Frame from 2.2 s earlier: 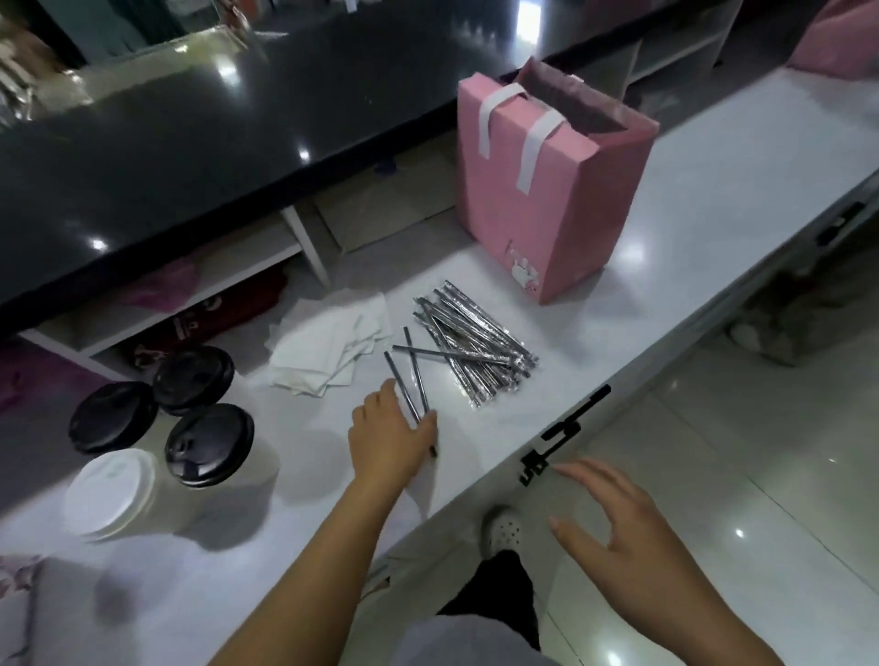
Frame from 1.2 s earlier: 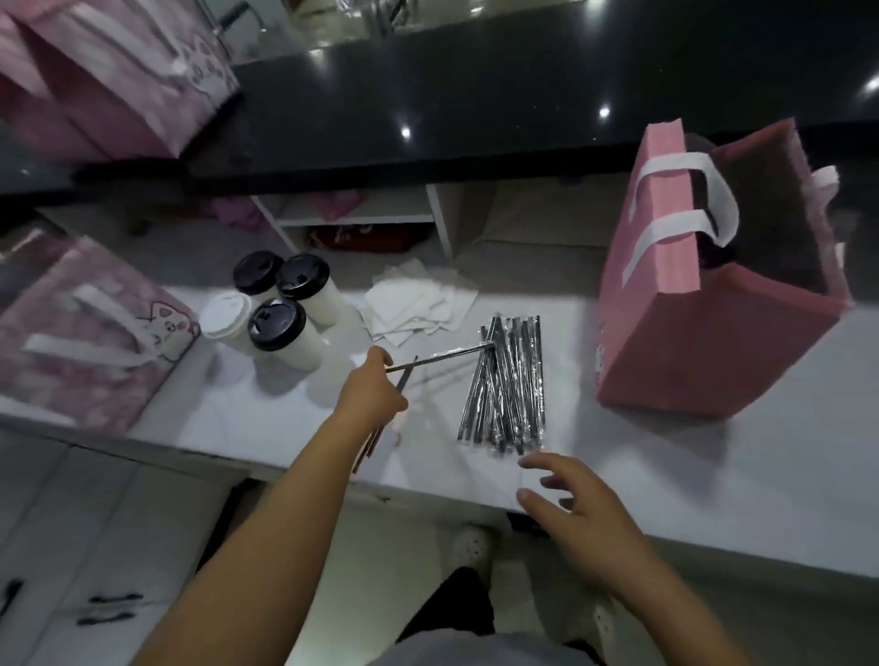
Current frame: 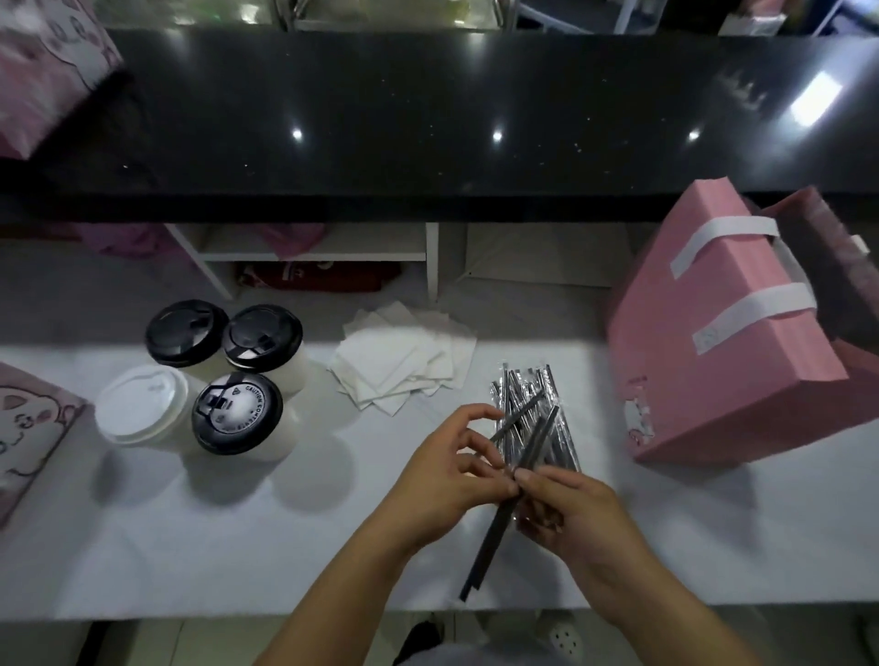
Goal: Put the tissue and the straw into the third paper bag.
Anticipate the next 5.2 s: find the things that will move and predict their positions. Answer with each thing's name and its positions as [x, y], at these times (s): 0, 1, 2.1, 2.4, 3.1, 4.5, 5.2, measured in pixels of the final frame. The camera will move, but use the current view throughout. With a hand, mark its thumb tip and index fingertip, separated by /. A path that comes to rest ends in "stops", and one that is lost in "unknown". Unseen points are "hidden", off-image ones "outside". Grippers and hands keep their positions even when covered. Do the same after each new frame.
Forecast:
pair of wrapped black straws: [510, 503] [561, 477] [622, 530] [623, 536] [569, 508] outside hidden
white tissues: hidden [439, 390] [601, 530] [602, 537] [547, 551] outside hidden
left hand: [515, 488]/[510, 418] [453, 389]/[449, 387] [396, 387]/[399, 335] [377, 366]/[380, 359] [531, 471]/[540, 473] outside outside
right hand: [513, 475]/[508, 485] [556, 491]/[542, 468] [607, 530]/[608, 523] [608, 533]/[607, 526] [578, 521]/[553, 485] outside unknown

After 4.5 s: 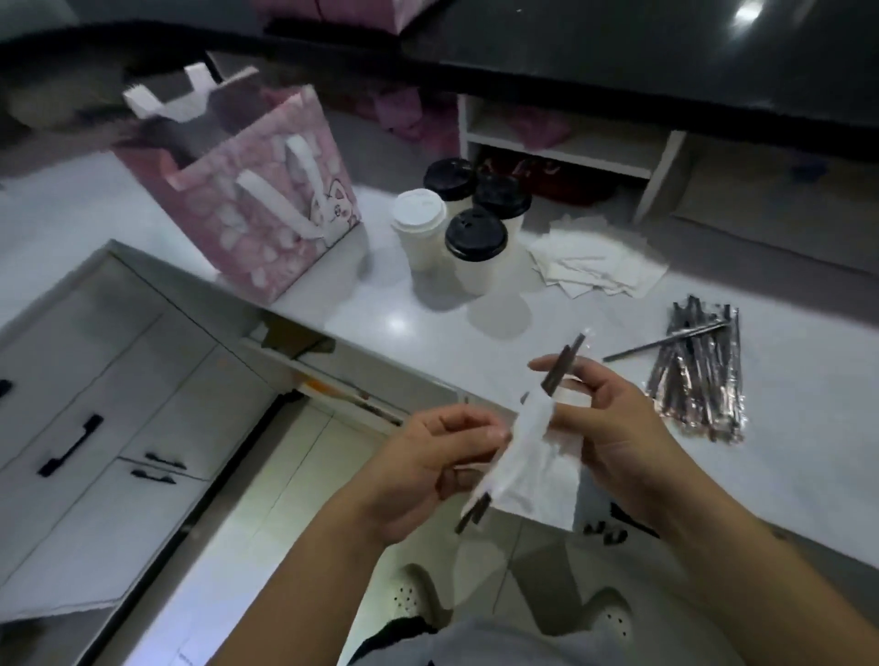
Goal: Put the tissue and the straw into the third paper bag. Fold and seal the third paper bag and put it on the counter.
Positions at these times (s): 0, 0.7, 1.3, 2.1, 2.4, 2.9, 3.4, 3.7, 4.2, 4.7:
pair of wrapped black straws: [556, 373] [38, 58] outside hidden hidden hidden hidden hidden hidden hidden
white tissues: [536, 464] [52, 138] [109, 8] [189, 129] [149, 113] hidden hidden hidden hidden hidden
pink cat-print bag with white handles: [250, 185] [250, 185] [288, 217] [274, 214] [265, 209] [307, 216] [290, 209] [289, 208] [297, 205] [290, 208]
left hand: [497, 439]/[505, 437] [72, 154]/[56, 138] [177, 131]/[184, 72] [182, 85]/[185, 65] [156, 89]/[165, 70] [125, 132]/[134, 125] [173, 205]/[169, 160] [144, 157]/[144, 129] [164, 129]/[186, 128] [170, 116]/[184, 113]
right hand: [520, 417]/[518, 368] [46, 143]/[59, 147] [162, 23]/[163, 18] [228, 137]/[216, 128] [195, 89]/[200, 88] [314, 83]/[298, 111] [263, 123]/[270, 144] [272, 150]/[274, 123] [286, 129]/[277, 123] [277, 115]/[270, 100]

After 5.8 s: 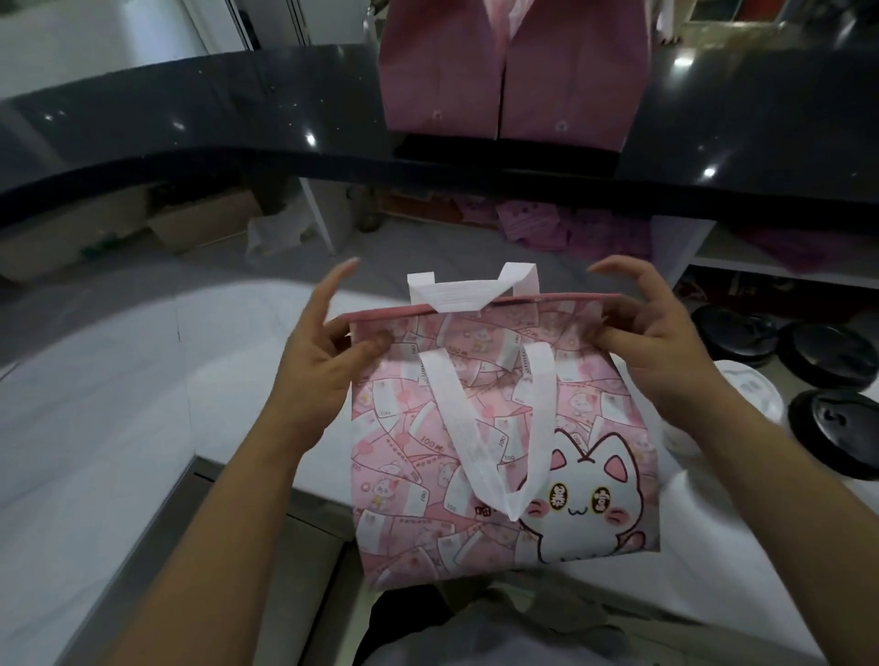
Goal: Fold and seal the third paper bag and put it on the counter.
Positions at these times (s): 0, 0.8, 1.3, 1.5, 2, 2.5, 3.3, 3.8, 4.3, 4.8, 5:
pink cat-print bag with white handles: [497, 433] [540, 480] [550, 439] [547, 431] [541, 434] [537, 426] [525, 451] [492, 458] [466, 441] [495, 363] [598, 227]
left hand: [386, 334]/[363, 273] [394, 366]/[433, 359] [389, 376]/[401, 333] [401, 384]/[427, 335] [489, 365]/[505, 361] [480, 354]/[511, 355] [396, 400]/[407, 389] [375, 466]/[374, 444] [389, 470]/[406, 456] [390, 385]/[443, 389] [449, 277]/[511, 293]
right hand: [581, 331]/[588, 280] [646, 379]/[617, 373] [663, 386]/[663, 323] [653, 397]/[636, 351] [583, 366]/[579, 374] [576, 365]/[561, 371] [630, 381]/[629, 397] [540, 505]/[558, 511] [541, 435]/[512, 431] [586, 376]/[528, 361] [706, 286]/[664, 246]

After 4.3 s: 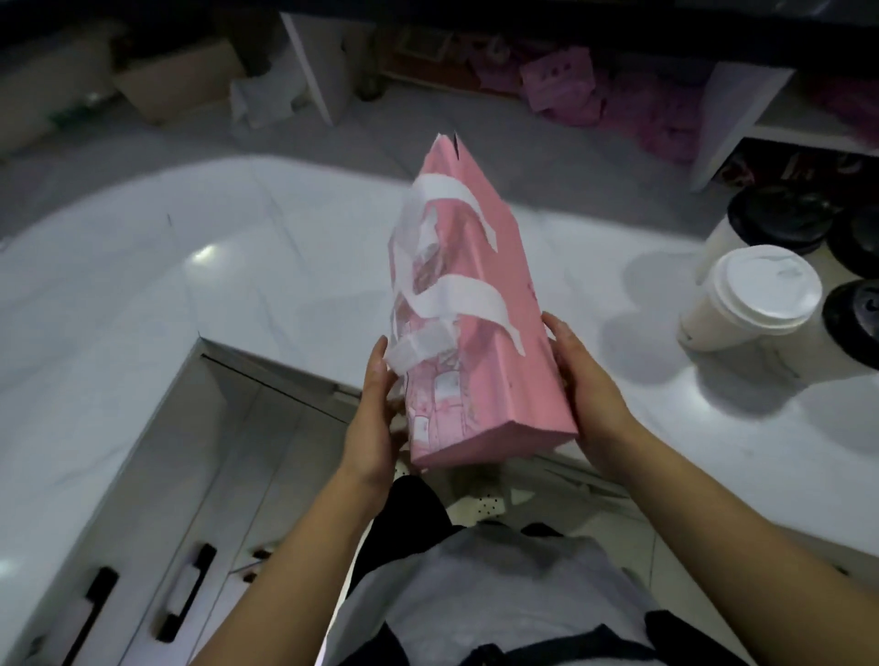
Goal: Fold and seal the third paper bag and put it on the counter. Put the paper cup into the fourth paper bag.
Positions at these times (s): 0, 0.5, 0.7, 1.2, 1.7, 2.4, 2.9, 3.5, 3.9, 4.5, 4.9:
pink cat-print bag with white handles: [474, 316] [508, 216] [643, 16] outside outside outside outside stops
left hand: [392, 350]/[411, 341] [392, 254]/[450, 262] [463, 114]/[538, 134] outside outside [615, 118]/outside [474, 239]/[437, 151] [16, 539]/outside outside outside outside
right hand: [553, 319]/[522, 317] [615, 243]/[548, 232] [794, 112]/[742, 69] outside outside outside [562, 192]/[597, 114] [183, 423]/[176, 362] outside unknown

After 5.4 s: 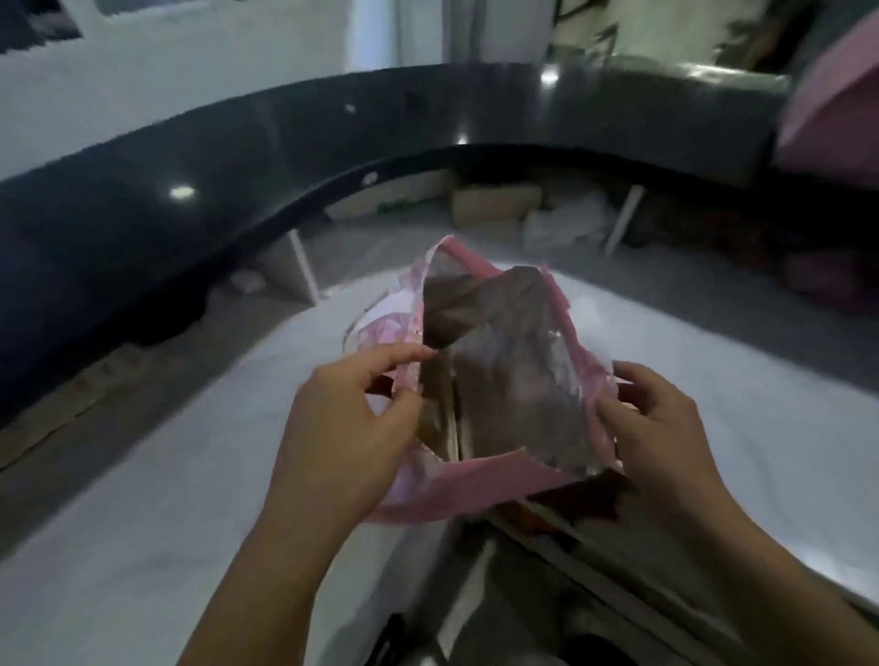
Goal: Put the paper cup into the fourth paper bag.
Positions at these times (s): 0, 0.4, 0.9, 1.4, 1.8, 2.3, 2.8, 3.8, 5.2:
pink cat-print bag with white handles: [481, 391] [713, 397] [772, 446] [760, 433] [816, 455] [875, 465] outside outside [772, 412]
left hand: [426, 378]/[454, 347] [819, 366]/[860, 324] outside outside outside outside outside outside outside
right hand: [595, 378]/[593, 363] outside outside outside outside outside outside outside outside

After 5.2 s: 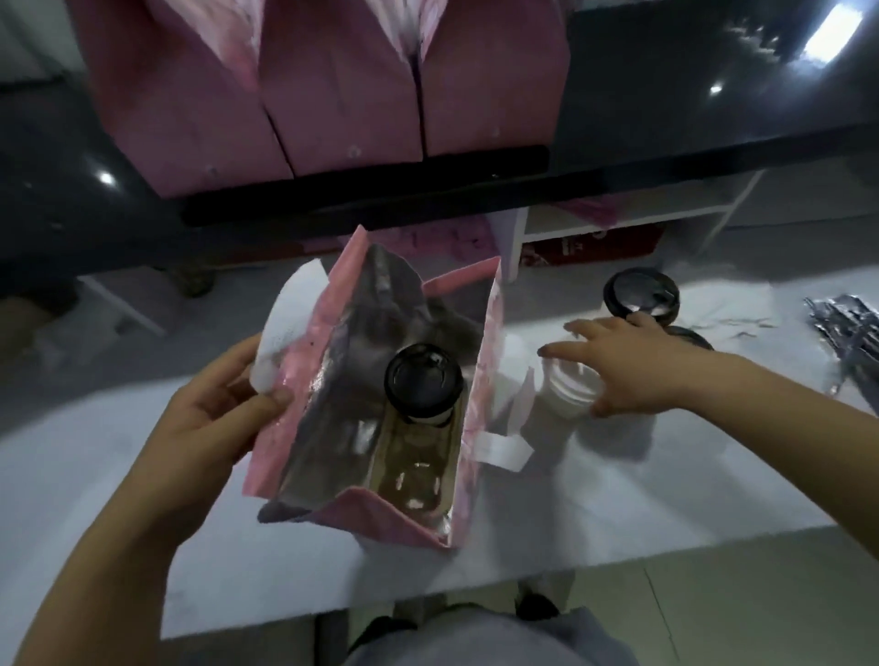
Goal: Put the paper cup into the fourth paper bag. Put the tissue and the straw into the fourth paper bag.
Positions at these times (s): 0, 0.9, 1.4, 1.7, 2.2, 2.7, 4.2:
pink cat-print bag with white handles: [391, 398] [395, 423] [411, 400] [420, 408] [429, 399] [430, 398] [622, 471]
paper cup with white lid: [570, 382] [314, 403] [380, 447] [386, 462] [395, 460] [396, 457] hidden
left hand: [280, 390]/[295, 332] [265, 368]/[259, 336] [258, 377]/[245, 336] [265, 381]/[260, 328] [256, 386]/[267, 322] [260, 383]/[253, 317] outside
right hand: [583, 414]/[536, 344] [341, 441]/[261, 317] [387, 450]/[342, 403] [393, 472]/[357, 412] [414, 465]/[378, 421] [408, 458]/[374, 422] outside

